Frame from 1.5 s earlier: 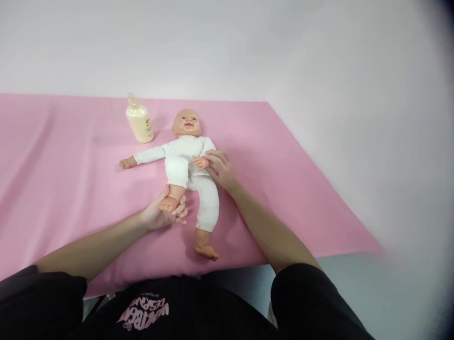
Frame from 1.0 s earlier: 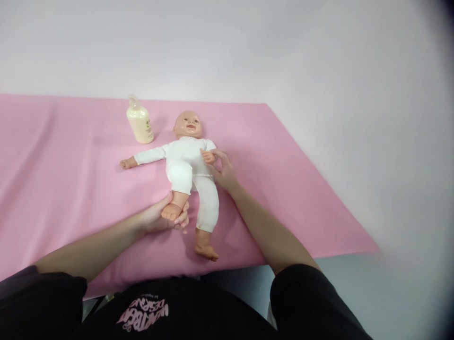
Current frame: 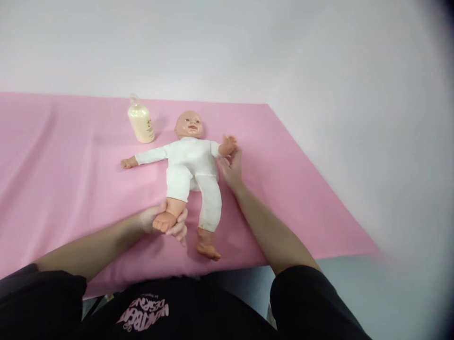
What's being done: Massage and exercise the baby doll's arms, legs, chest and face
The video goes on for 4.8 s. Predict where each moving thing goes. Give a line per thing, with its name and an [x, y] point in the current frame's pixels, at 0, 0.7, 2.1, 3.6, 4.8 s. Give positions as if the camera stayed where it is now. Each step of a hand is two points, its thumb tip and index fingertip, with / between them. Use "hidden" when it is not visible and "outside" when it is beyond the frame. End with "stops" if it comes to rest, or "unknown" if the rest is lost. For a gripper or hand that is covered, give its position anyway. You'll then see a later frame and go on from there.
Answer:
left hand: [166, 201]/[175, 222] [173, 196]/[183, 213] unknown
right hand: [219, 156]/[227, 144] [209, 164]/[211, 152] [213, 161]/[218, 148] [226, 153]/[236, 141] [239, 150]/[242, 149]

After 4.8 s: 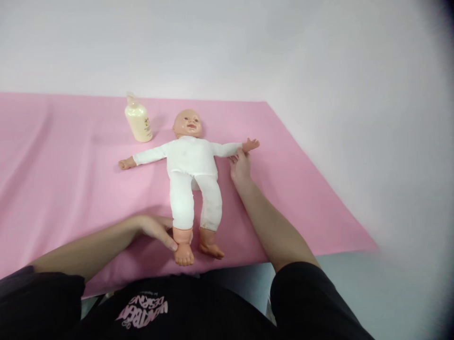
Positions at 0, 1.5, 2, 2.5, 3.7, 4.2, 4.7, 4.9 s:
left hand: [173, 251]/[192, 238] [174, 263]/[186, 258] [159, 204]/[170, 217] unknown
right hand: [237, 148]/[241, 147] [235, 147]/[239, 146] [218, 154]/[228, 144] [204, 166]/[204, 158] [224, 151]/[233, 140] [204, 164]/[201, 157] [221, 152]/[229, 141] [236, 148]/[238, 144]

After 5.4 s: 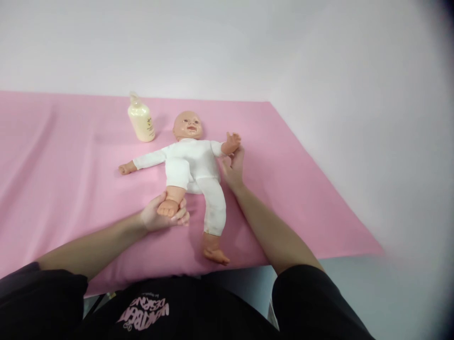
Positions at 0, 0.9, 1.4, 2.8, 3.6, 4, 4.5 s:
right hand: [221, 155]/[230, 142] [232, 147]/[240, 141] [239, 146]/[248, 137] [244, 141]/[240, 140] [241, 143]/[243, 137] [251, 138]/[240, 136] [245, 139]/[241, 133]

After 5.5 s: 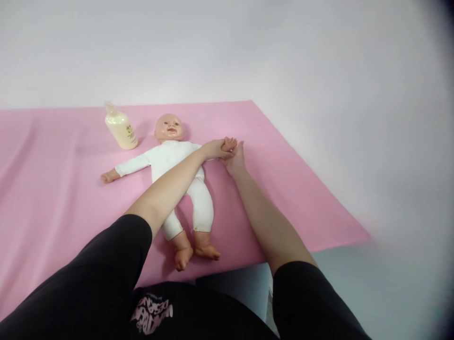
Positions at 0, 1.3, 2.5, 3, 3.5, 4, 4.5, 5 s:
left hand: [231, 155]/[234, 147] [235, 145]/[232, 149] [231, 149]/[231, 149] [232, 139]/[229, 152] stops
right hand: [241, 137]/[224, 135] [238, 136]/[222, 135] [230, 140]/[223, 136] [237, 137]/[223, 138] [241, 136]/[223, 137] [228, 140]/[224, 136] [246, 136]/[224, 136] [241, 137]/[224, 136]

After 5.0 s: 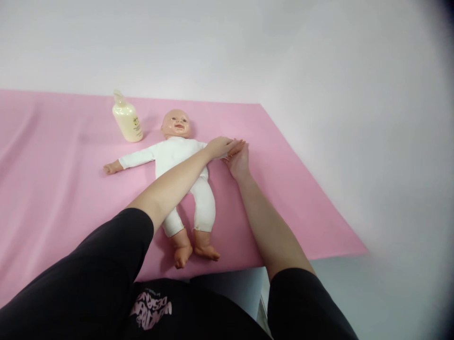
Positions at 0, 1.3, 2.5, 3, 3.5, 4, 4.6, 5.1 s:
left hand: [239, 139]/[232, 152] [238, 139]/[232, 152] [239, 141]/[233, 152] [241, 141]/[234, 153] [240, 149]/[234, 153] [236, 140]/[234, 149] [241, 146]/[233, 154] [240, 139]/[233, 154]
right hand: [249, 139]/[230, 137] [247, 139]/[229, 138] [237, 141]/[231, 136] [251, 138]/[231, 136] [250, 138]/[230, 135] [231, 142]/[234, 135] [249, 138]/[229, 137] [245, 138]/[228, 138]

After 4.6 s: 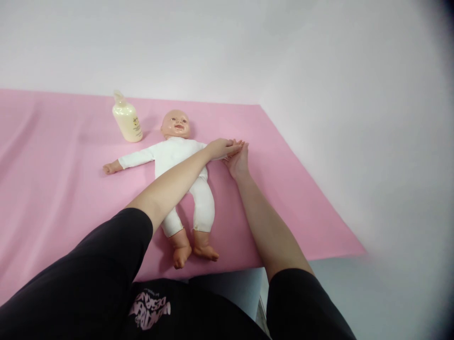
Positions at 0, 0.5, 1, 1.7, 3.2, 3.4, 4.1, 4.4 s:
left hand: [241, 147]/[233, 154] [239, 140]/[232, 154] [237, 140]/[233, 152] [240, 140]/[230, 156] [235, 140]/[230, 153] stops
right hand: [249, 139]/[229, 137] [245, 139]/[228, 138] [240, 140]/[228, 140] [244, 139]/[228, 142] [229, 148]/[228, 142] [229, 147]/[229, 142] [226, 149]/[229, 141] unknown

